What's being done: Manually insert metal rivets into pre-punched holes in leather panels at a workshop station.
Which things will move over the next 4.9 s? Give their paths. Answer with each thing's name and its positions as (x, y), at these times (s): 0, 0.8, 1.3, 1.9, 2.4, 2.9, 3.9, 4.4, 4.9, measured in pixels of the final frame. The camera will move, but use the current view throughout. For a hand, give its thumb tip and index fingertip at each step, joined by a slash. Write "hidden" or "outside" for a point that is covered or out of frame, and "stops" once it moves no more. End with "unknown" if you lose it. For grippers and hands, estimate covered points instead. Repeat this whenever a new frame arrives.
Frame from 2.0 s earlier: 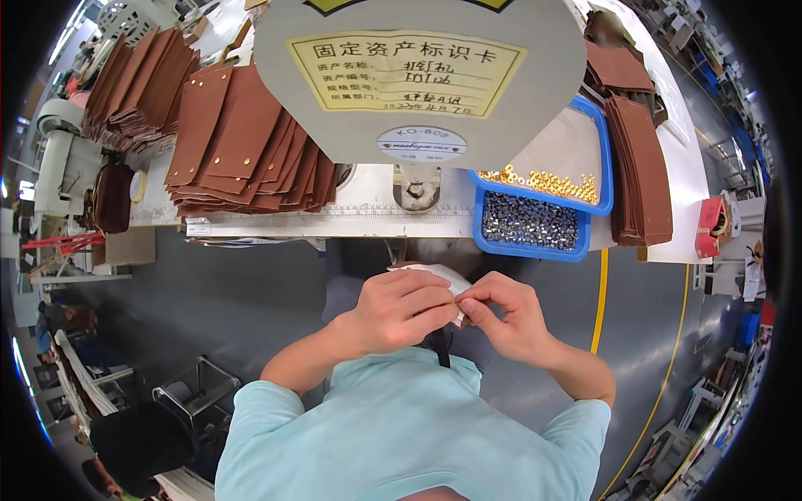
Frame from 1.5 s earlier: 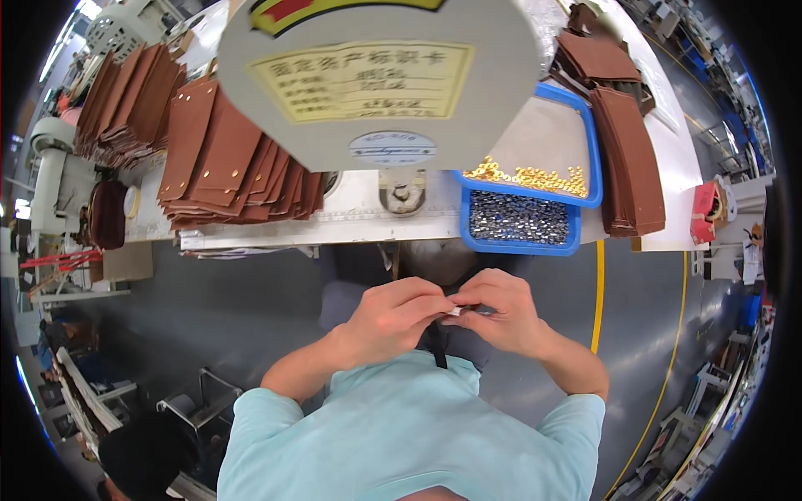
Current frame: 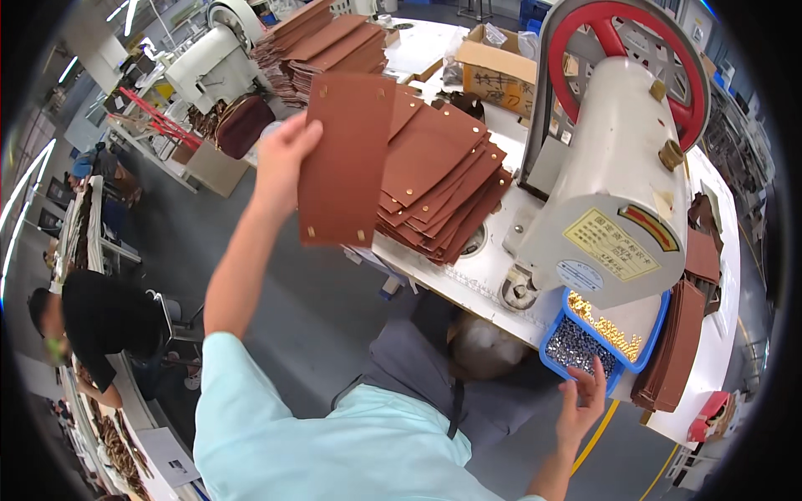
brown leather panel: (346, 159) (410, 134) stops
brown leather panel: (683, 344) (683, 344) (689, 348) (565, 382) (518, 381) (517, 375) (519, 386) stops
left hand: (323, 126)/(331, 114) (380, 233)/(381, 230) (480, 390)/(485, 384) (540, 365)/(556, 347) (509, 344)/(515, 346) (516, 342)/(528, 324) (508, 380)/(518, 369) (501, 393)/(514, 387) (502, 394)/(507, 386)
right hand: (568, 384)/(596, 359) (671, 368)/(703, 361) (661, 372)/(697, 356) (546, 430)/(552, 430) (587, 273)/(590, 265) (568, 330)/(571, 324) (552, 359)/(558, 349) (564, 347)/(570, 342) (524, 389)/(519, 381)

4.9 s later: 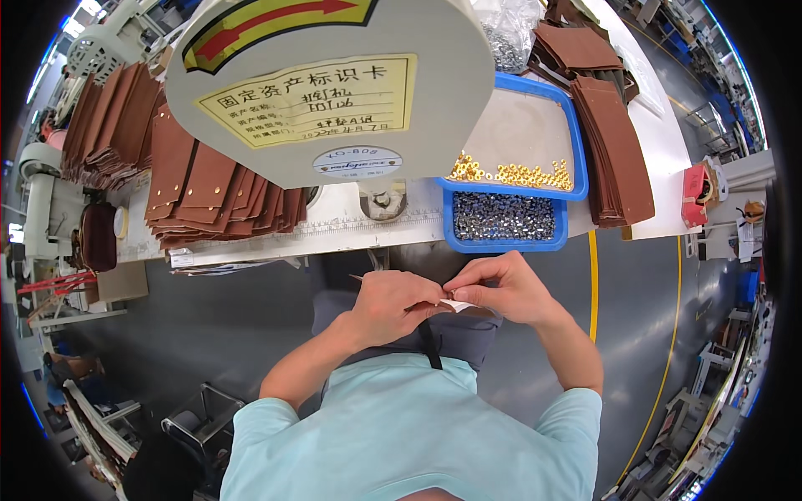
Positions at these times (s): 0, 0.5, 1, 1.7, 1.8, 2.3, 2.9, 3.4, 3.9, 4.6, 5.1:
brown leather panel: (432, 301) (427, 299) (406, 294) (435, 295) (436, 294) (435, 288) (424, 273) (427, 290) (428, 299) (437, 281) (429, 290)
left hand: (442, 309)/(436, 302) (439, 307)/(429, 308) (431, 313)/(429, 313) (438, 307)/(434, 295) (446, 306)/(439, 281) (432, 288)/(434, 243) (412, 274)/(422, 247) (414, 279)/(432, 252) (430, 292)/(436, 272) (420, 305)/(427, 302) (428, 317)/(433, 312)
right hand: (458, 293)/(447, 288) (452, 299)/(442, 295) (454, 304)/(443, 298) (451, 296)/(448, 284) (452, 288)/(451, 278) (450, 245)/(446, 231) (461, 122)/(465, 120) (444, 265)/(445, 256) (448, 272)/(449, 256) (478, 217)/(479, 213) (454, 305)/(446, 302)

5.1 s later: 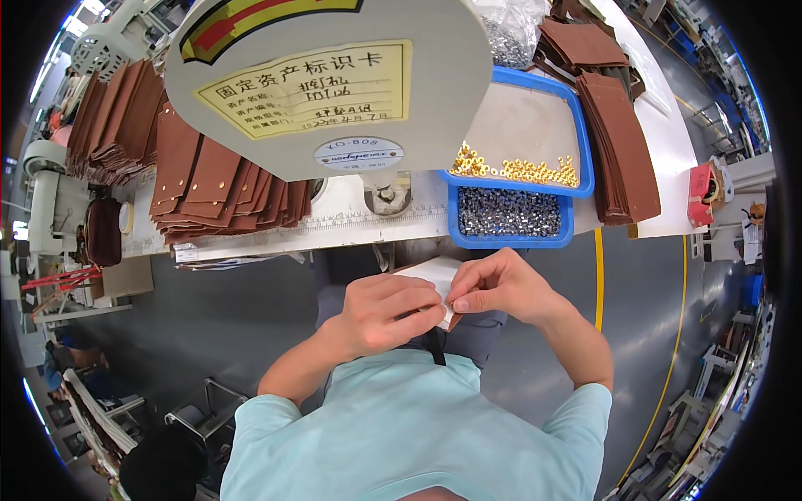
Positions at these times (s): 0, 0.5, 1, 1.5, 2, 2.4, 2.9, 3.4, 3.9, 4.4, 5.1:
brown leather panel: (432, 286) (429, 289) (435, 293) (432, 303) (440, 287) (400, 257) (441, 279) (454, 288) (451, 283) (443, 288) (443, 288)
left hand: (431, 313)/(436, 308) (431, 318)/(436, 312) (429, 305)/(435, 302) (445, 317)/(451, 264) (409, 297)/(420, 267) (352, 289)/(338, 275) (407, 320)/(409, 300) (455, 259)/(465, 243) (450, 276)/(456, 254) (441, 289)/(445, 285) (447, 291)/(445, 283)
right hand: (457, 301)/(449, 298) (453, 310)/(446, 304) (448, 312)/(442, 296) (445, 305)/(446, 294) (469, 162)/(468, 155) (472, 147)/(471, 142) (470, 232)/(473, 227) (474, 261)/(475, 255) (467, 261)/(466, 252) (483, 216)/(482, 208) (493, 225)/(493, 220)

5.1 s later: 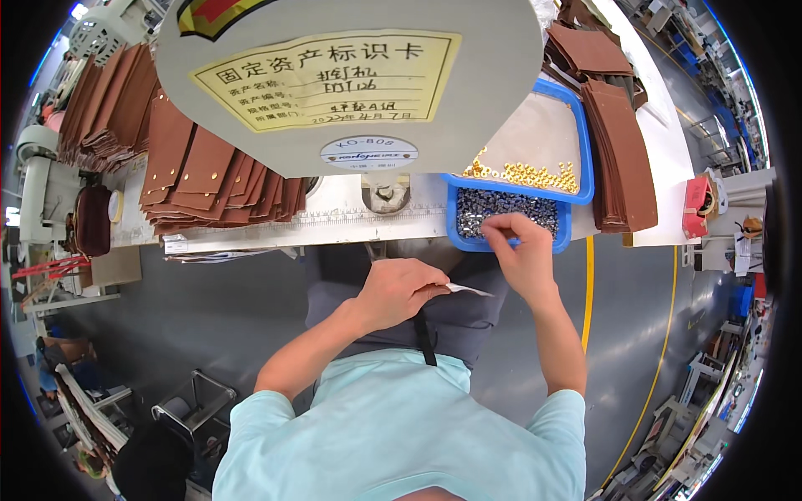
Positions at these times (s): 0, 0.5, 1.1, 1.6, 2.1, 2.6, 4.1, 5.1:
brown leather panel: (439, 288) (439, 298) (442, 296) (442, 297) (442, 305) (430, 294) (434, 275) (443, 285)
left hand: (442, 291)/(441, 283) (439, 299)/(436, 299) (436, 294)/(436, 293) (437, 293)/(434, 290) (436, 311)/(436, 302) (440, 308)/(447, 256) (427, 289)/(430, 275) (423, 308)/(428, 302)
right hand: (492, 227)/(493, 222) (453, 292)/(450, 291) (450, 289)/(451, 295) (454, 296)/(451, 290) (448, 320)/(448, 301) (440, 302)/(439, 290) (445, 271)/(447, 258) (489, 220)/(491, 216)

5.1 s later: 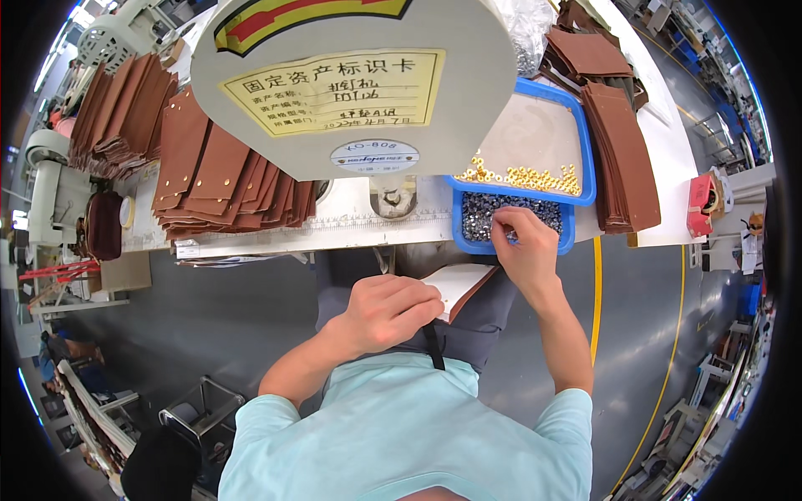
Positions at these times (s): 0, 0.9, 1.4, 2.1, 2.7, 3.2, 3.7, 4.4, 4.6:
brown leather panel: (449, 288) (443, 302) (441, 307) (444, 286) (154, 209) (182, 140) stops
brown leather panel: (628, 154) (628, 154) (628, 154) (628, 154) (628, 154) (628, 154) (627, 149) (663, 155) (583, 260)
left hand: (430, 311)/(435, 304) (439, 311)/(438, 306) (435, 311)/(439, 303) (439, 310)/(441, 273) (145, 238)/(144, 220) (153, 158)/(152, 155) (417, 314)/(416, 310) (448, 303)/(445, 292) (469, 317)/(473, 250)
right hand: (493, 225)/(495, 220) (462, 312)/(446, 299) (444, 322)/(448, 299) (456, 282)/(475, 253) (434, 303)/(429, 268) (466, 308)/(464, 290) (613, 188)/(652, 161) (656, 202)/(661, 193) (562, 289)/(566, 277)

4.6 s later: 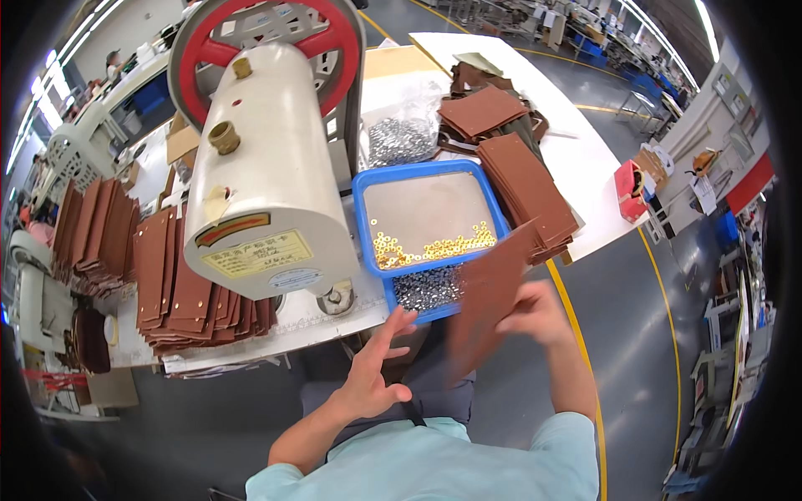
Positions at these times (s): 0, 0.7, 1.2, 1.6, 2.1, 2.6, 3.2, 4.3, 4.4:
brown leather panel: (489, 301) (394, 381) (372, 373) (374, 379) (377, 377) (374, 366) (367, 373) (369, 381) (372, 383)
left hand: (416, 375)/(406, 322) (372, 355)/(378, 343) (376, 345)/(380, 332) (384, 352)/(396, 336) (392, 357)/(401, 338) (391, 366)/(391, 351) (396, 382)/(393, 381) (402, 390)/(398, 384) (403, 390)/(398, 384)
right hand: (497, 328)/(497, 316) (399, 241)/(393, 239) (395, 337)/(391, 334) (396, 349)/(393, 345) (401, 354)/(402, 348) (430, 296)/(425, 288) (429, 294)/(428, 288) (411, 376)/(403, 371) (411, 376)/(403, 371)

